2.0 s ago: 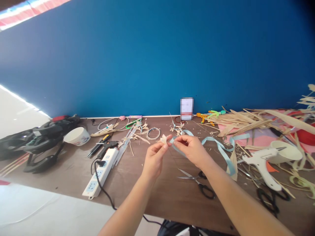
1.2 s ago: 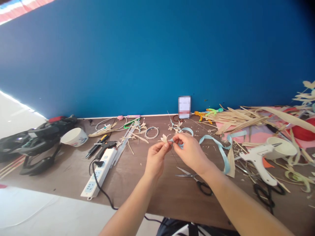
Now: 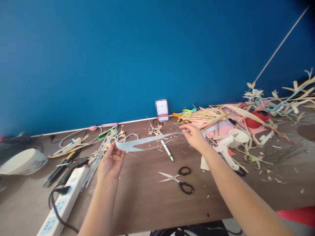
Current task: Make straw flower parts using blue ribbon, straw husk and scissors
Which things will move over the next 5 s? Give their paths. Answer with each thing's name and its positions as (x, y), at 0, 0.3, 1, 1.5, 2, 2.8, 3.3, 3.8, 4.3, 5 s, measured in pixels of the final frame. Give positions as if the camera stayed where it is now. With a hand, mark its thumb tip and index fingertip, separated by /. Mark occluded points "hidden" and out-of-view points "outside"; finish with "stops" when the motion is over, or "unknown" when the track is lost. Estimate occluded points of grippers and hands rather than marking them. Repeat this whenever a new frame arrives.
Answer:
small straw husk flower on a wire stem: (110, 144) (119, 142) (143, 142) (145, 144) (145, 144) (145, 143) (141, 141) (137, 141) (128, 143) (141, 147)
long light blue ribbon: (145, 140) (155, 146) (189, 145) (193, 146) (192, 145) (193, 140) (197, 146) (194, 154) (192, 158) (194, 155)
left hand: (113, 146)/(114, 143) (123, 146)/(124, 143) (148, 146)/(148, 145) (149, 148)/(151, 147) (150, 150)/(153, 149) (150, 148)/(153, 146) (146, 147)/(149, 146) (142, 146)/(144, 145) (133, 148)/(133, 146) (147, 152)/(151, 150)
right hand: (184, 130)/(179, 128) (168, 144)/(162, 144) (158, 148)/(157, 145) (157, 149)/(156, 151) (157, 147)/(154, 149) (157, 145)/(154, 142) (155, 147)/(153, 146) (150, 150)/(151, 152) (148, 146)/(145, 149) (151, 149)/(149, 152)

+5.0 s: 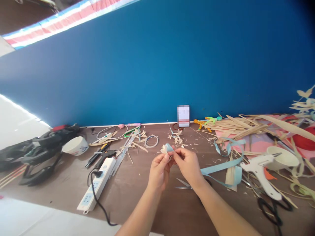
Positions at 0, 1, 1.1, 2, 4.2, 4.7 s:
small straw husk flower on a wire stem: (164, 149) (171, 152) (172, 153) (140, 145) (183, 164) (183, 163)
long light blue ribbon: (219, 168) (230, 176) (230, 178) (176, 162) (221, 169) (219, 165)
left hand: (169, 155)/(172, 153) (174, 159)/(178, 159) (174, 159)/(178, 158) (142, 149)/(144, 146) (184, 168)/(191, 174) (185, 167)/(191, 173)
right hand: (172, 152)/(170, 155) (175, 147)/(174, 153) (175, 146)/(175, 155) (185, 167)/(179, 165) unknown

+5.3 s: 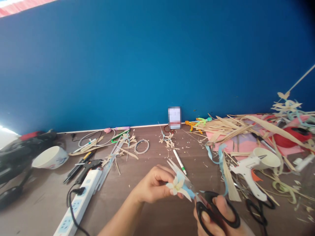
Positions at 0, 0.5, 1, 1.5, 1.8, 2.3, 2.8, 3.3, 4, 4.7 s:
small straw husk flower on a wire stem: (176, 187) (174, 192) (174, 197) (182, 205) (180, 204) (174, 200) (170, 202) (170, 175) (150, 153) (137, 144)
long light blue ribbon: (221, 164) (216, 198) (219, 191) (225, 195) (222, 190) (222, 191) (220, 196) (223, 178) (183, 182) (172, 163)
black-handled scissors: (199, 198) (202, 207) (206, 209) (204, 206) (207, 206) (204, 204) (193, 207) (189, 178) (191, 164) (189, 147)
left hand: (177, 192)/(183, 198) (176, 200)/(180, 204) (179, 206)/(182, 212) (177, 208)/(180, 214) (178, 208)/(180, 215) (174, 209)/(176, 215) (171, 207)/(173, 213) (172, 180)/(172, 186) (151, 159)/(154, 161) (138, 146)/(139, 145)
right hand: (217, 197)/(207, 225) (216, 200)/(209, 230) (220, 200)/outside (223, 199)/outside (222, 195)/(217, 235) (219, 198)/(217, 235) (206, 213)/(194, 224) (200, 171)/(191, 197) (191, 168)/(199, 171) (190, 149)/(191, 146)

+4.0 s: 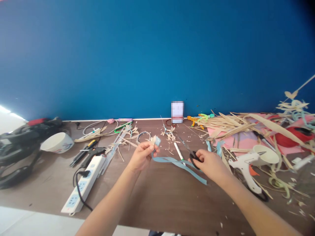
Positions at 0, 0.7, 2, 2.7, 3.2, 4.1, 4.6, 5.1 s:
small straw husk flower on a wire stem: (153, 142) (140, 134) (60, 134) (125, 128) (152, 129) (173, 140) (173, 141) (177, 143)
long light blue ribbon: (185, 167) (176, 150) (187, 126) (238, 119) (238, 127) stops
short light blue ribbon piece: hidden hidden (112, 142) (149, 140) (168, 143) (183, 149) (189, 153) (186, 148)
black-handled scissors: (192, 155) (190, 140) hidden (193, 141) stops
left hand: (154, 147)/(156, 150) (141, 136)/(142, 135) (67, 134)/(65, 132) (128, 132)/(129, 129) (154, 134)/(157, 132) (177, 145)/(181, 146) (175, 145)/(180, 145) (179, 150)/(182, 150)
right hand: (192, 159)/(199, 162) (191, 142)/(192, 140) (155, 112)/(155, 115) (202, 101)/(201, 103) (192, 125)/(186, 118) (183, 153)/(181, 145) (189, 146)/(188, 149) (187, 145)/(186, 145)

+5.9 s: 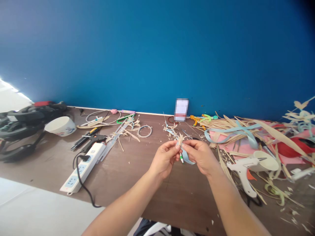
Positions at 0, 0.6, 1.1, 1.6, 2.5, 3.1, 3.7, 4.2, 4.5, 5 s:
small straw husk flower on a wire stem: (180, 141) (181, 139) (182, 140) (177, 140) (164, 139) (169, 143) (176, 144) (177, 143) (179, 145) (180, 147)
short light blue ribbon piece: (187, 157) (189, 158) (188, 156) (183, 147) (181, 142) (185, 150) (191, 151) (184, 148) (183, 146) (193, 144)
white hot glue gun: (243, 169) (243, 169) (243, 169) (243, 169) (247, 168) (252, 162) (215, 171) (206, 168) (201, 166) (202, 169)
left hand: (181, 146)/(180, 143) (181, 147)/(181, 144) (183, 145)/(183, 144) (177, 145)/(177, 146) (166, 145)/(166, 143) (170, 150)/(170, 150) (176, 149)/(176, 149) (179, 146)/(179, 148) (180, 148)/(180, 150) (181, 151)/(181, 153)
right hand: (182, 144)/(180, 147) (181, 144)/(180, 146) (183, 144)/(182, 148) (192, 145)/(191, 144) (235, 174)/(253, 170) (243, 168)/(253, 162) (207, 178)/(208, 167) unknown

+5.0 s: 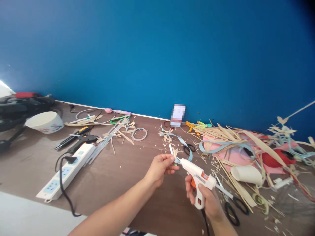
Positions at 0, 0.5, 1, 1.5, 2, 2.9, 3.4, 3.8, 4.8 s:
short light blue ribbon piece: (188, 150) (175, 146) (175, 147) (190, 155) (192, 159) (185, 159) (192, 160) (190, 156) (185, 160)
left hand: (176, 157)/(176, 159) (175, 160)/(176, 159) (176, 163)/(177, 160) stops
right hand: (197, 182)/(188, 179) (196, 182)/(186, 180) (196, 183)/(187, 181) (194, 183)/(185, 180) (187, 185)/(188, 188) (186, 182)/(190, 187) (185, 181)/(190, 186) (184, 181)/(191, 186) (183, 183)/(192, 189)

